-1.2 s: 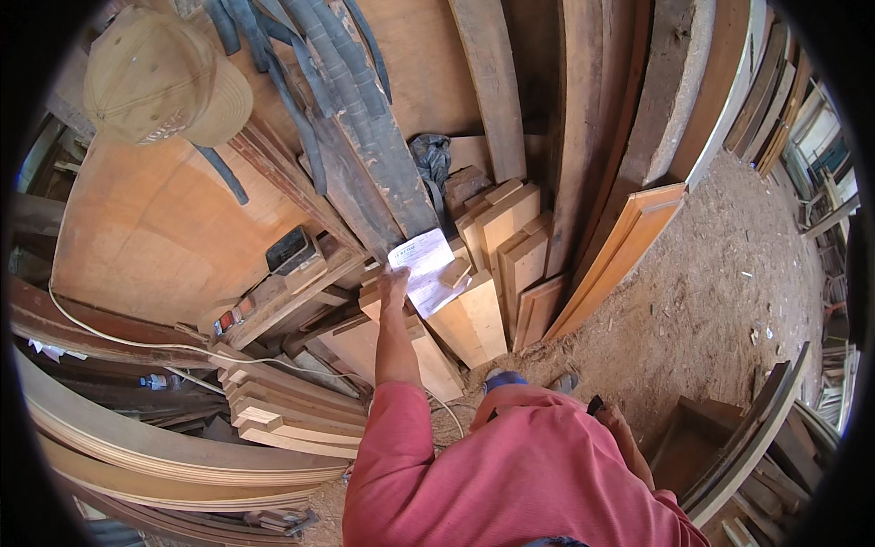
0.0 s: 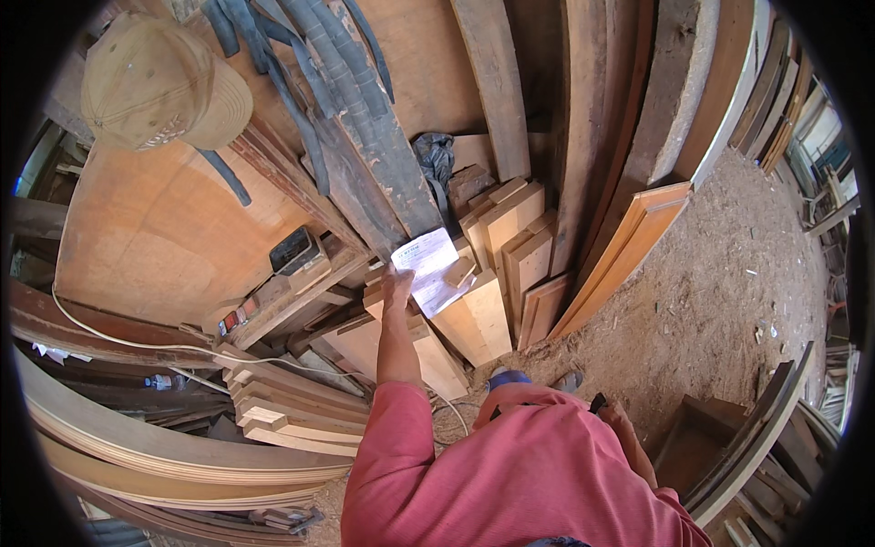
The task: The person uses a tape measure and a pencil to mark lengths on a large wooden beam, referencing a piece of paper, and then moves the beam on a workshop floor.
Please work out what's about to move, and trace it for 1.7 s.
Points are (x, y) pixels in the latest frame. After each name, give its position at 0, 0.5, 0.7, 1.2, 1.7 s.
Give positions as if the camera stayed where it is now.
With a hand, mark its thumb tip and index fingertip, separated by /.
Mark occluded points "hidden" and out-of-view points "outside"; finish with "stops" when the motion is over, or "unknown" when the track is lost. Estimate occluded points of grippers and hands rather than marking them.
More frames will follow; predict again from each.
left hand: (411, 271)/(403, 262) (413, 267)/(403, 263) (408, 265)/(399, 263) (407, 264)/(401, 263) (376, 280)/(374, 276)

